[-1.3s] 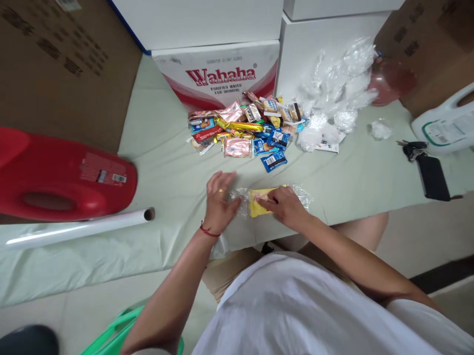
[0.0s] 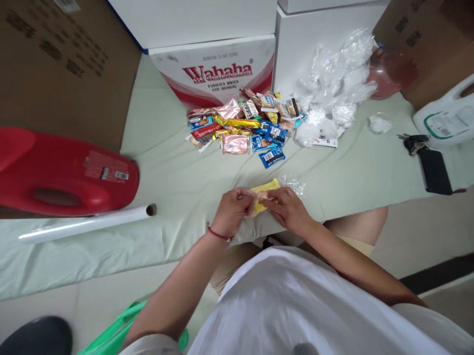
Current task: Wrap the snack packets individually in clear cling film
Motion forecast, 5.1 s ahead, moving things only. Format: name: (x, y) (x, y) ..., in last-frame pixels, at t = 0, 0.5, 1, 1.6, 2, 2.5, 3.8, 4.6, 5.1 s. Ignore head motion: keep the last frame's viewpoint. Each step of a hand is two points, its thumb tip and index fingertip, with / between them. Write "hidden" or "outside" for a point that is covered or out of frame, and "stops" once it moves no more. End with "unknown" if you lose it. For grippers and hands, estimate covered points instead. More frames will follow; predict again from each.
yellow snack packet: (264, 195) (264, 191) (267, 195) (268, 197) (260, 192) (268, 192) (268, 200) (308, 191) (410, 76)
clear cling film sheet: (273, 193) (278, 192) (283, 195) (284, 198) (265, 193) (268, 192) (268, 200) (308, 191) (410, 76)
left hand: (254, 194)/(251, 198) (269, 211)/(265, 191) (271, 210)/(269, 188) (272, 212)/(274, 192) (270, 214)/(275, 195) (255, 210)/(252, 197) (266, 208)/(268, 177) (273, 195)/(270, 190) (224, 220)/(227, 215)
right hand: (270, 207)/(257, 202) (278, 213)/(263, 203) (299, 167)/(298, 173) (291, 194)/(296, 192) (266, 188)/(271, 191) (262, 216)/(254, 199) (270, 211)/(265, 192) (312, 195)/(314, 192) (428, 65)/(429, 75)

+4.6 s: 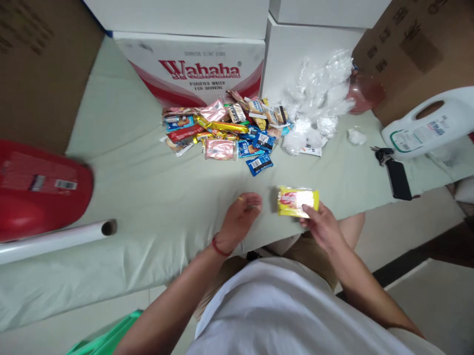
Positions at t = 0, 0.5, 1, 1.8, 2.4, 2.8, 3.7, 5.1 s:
yellow snack packet: (298, 202) (386, 102) (359, 97) stops
clear cling film sheet: (298, 202) (386, 102) (359, 97) stops
clear cling film sheet: (356, 136) (356, 136) (356, 135) (269, 191) (256, 184) (256, 183) (271, 183) (274, 190)
left hand: (262, 207)/(259, 200) (206, 235)/(210, 229) (207, 232)/(211, 228) (264, 186)/(257, 185) (253, 180)/(246, 181) (254, 180)/(248, 179) (249, 181)/(249, 185) (253, 190)/(256, 195)
right hand: (302, 206)/(302, 201) (395, 91)/(396, 99) (354, 120)/(359, 124) (284, 185)/(286, 184) unknown

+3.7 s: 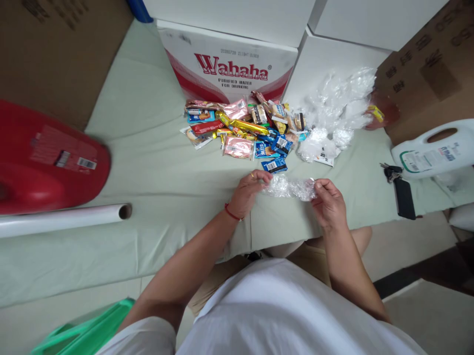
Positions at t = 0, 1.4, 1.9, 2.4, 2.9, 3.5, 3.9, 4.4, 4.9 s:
clear cling film sheet: (290, 187) (291, 195) (275, 197) (284, 192) (278, 201) (271, 205) (270, 205) (277, 211) (275, 216)
left hand: (269, 183)/(266, 186) (270, 192)/(271, 197) (264, 190)/(264, 195) (251, 187)/(248, 196) (247, 192)/(247, 198) (247, 195)/(245, 202) (240, 196)/(238, 204) (242, 198)/(239, 208) (244, 198)/(241, 208)
right hand: (316, 183)/(316, 186) (308, 197)/(306, 197) (288, 211)/(286, 205) (313, 200)/(312, 203) (312, 197)/(311, 193) (288, 195)/(289, 196) (308, 189)/(306, 191) (311, 192)/(302, 204) (289, 211)/(282, 205)

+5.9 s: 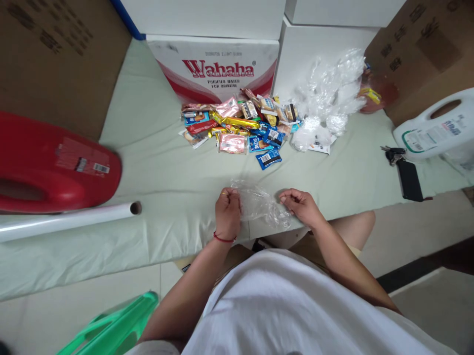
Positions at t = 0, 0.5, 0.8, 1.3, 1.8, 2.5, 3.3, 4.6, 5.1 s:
clear cling film sheet: (261, 205) (262, 207) (259, 203) (273, 198) (276, 207) (265, 216) (275, 206) (298, 200) (303, 191)
left hand: (236, 190)/(236, 197) (235, 189)/(235, 197) (235, 189)/(235, 196) (235, 186)/(232, 195) (244, 195)/(239, 202) (236, 199)/(231, 207) (261, 192)/(262, 198) (290, 193)/(285, 204) (286, 200)/(279, 206)
right hand: (280, 197)/(278, 199) (283, 209)/(281, 210) (285, 214)/(286, 219) (315, 195)/(317, 199) (345, 179)/(332, 187) (318, 216)/(284, 202) (264, 204)/(262, 199) (314, 206)/(315, 208) (331, 204)/(332, 205)

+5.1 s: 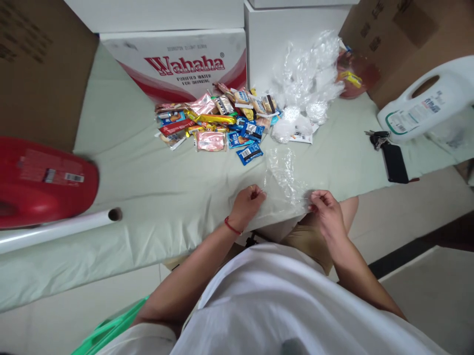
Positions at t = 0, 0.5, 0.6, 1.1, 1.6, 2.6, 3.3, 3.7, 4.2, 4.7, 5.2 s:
clear cling film sheet: (284, 183) (276, 189) (267, 193) (253, 195) (255, 202) (253, 189) (253, 195) stops
pink snack packet: (211, 141) (211, 141) (211, 141) (211, 141) (211, 141) (211, 141) (211, 141) (211, 141) (206, 141) (266, 115) (217, 90)
left hand: (266, 194)/(260, 201) (261, 196)/(257, 202) (246, 199)/(243, 207) (241, 198)/(221, 176) (201, 192)/(196, 194) (237, 202)/(232, 194) (228, 186)/(228, 171) (224, 184)/(227, 168) (224, 187)/(225, 172) stops
right hand: (313, 194)/(315, 194) (272, 174)/(275, 172) (274, 166)/(274, 169) (265, 168)/(268, 172) (286, 168)/(292, 172) (265, 220)/(254, 210) (279, 203)/(268, 187) (288, 151)/(283, 147) (211, 152)/(209, 132) (258, 120)/(265, 119) (217, 96)/(221, 96)

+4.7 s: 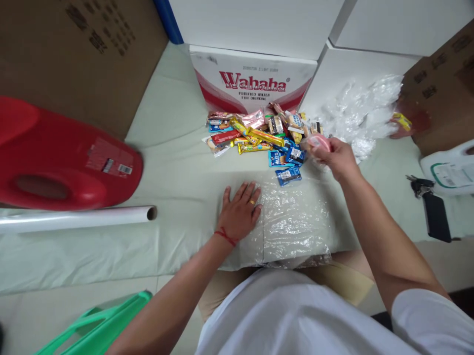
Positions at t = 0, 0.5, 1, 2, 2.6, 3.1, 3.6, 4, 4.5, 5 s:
clear cling film sheet: (287, 221) (287, 223) (287, 219) (288, 221) (286, 226) (289, 230) (287, 226) (290, 224) (288, 226) (287, 231)
pink snack packet: (317, 145) (275, 112) (282, 117) (301, 133) (285, 209) (294, 200) (288, 218) stops
pink snack packet: (253, 119) (253, 119) (260, 121) (286, 126) (286, 217) (291, 224) stops
left hand: (259, 206)/(262, 190) (259, 206)/(260, 190) (259, 206)/(261, 191) (259, 206)/(260, 189) (260, 206)/(260, 188) (260, 206)/(260, 188) (260, 206)/(260, 188) (251, 236)/(261, 221) (271, 237)/(260, 206) (275, 193)/(273, 198)
right hand: (309, 147)/(314, 148) (274, 117)/(275, 117) unknown

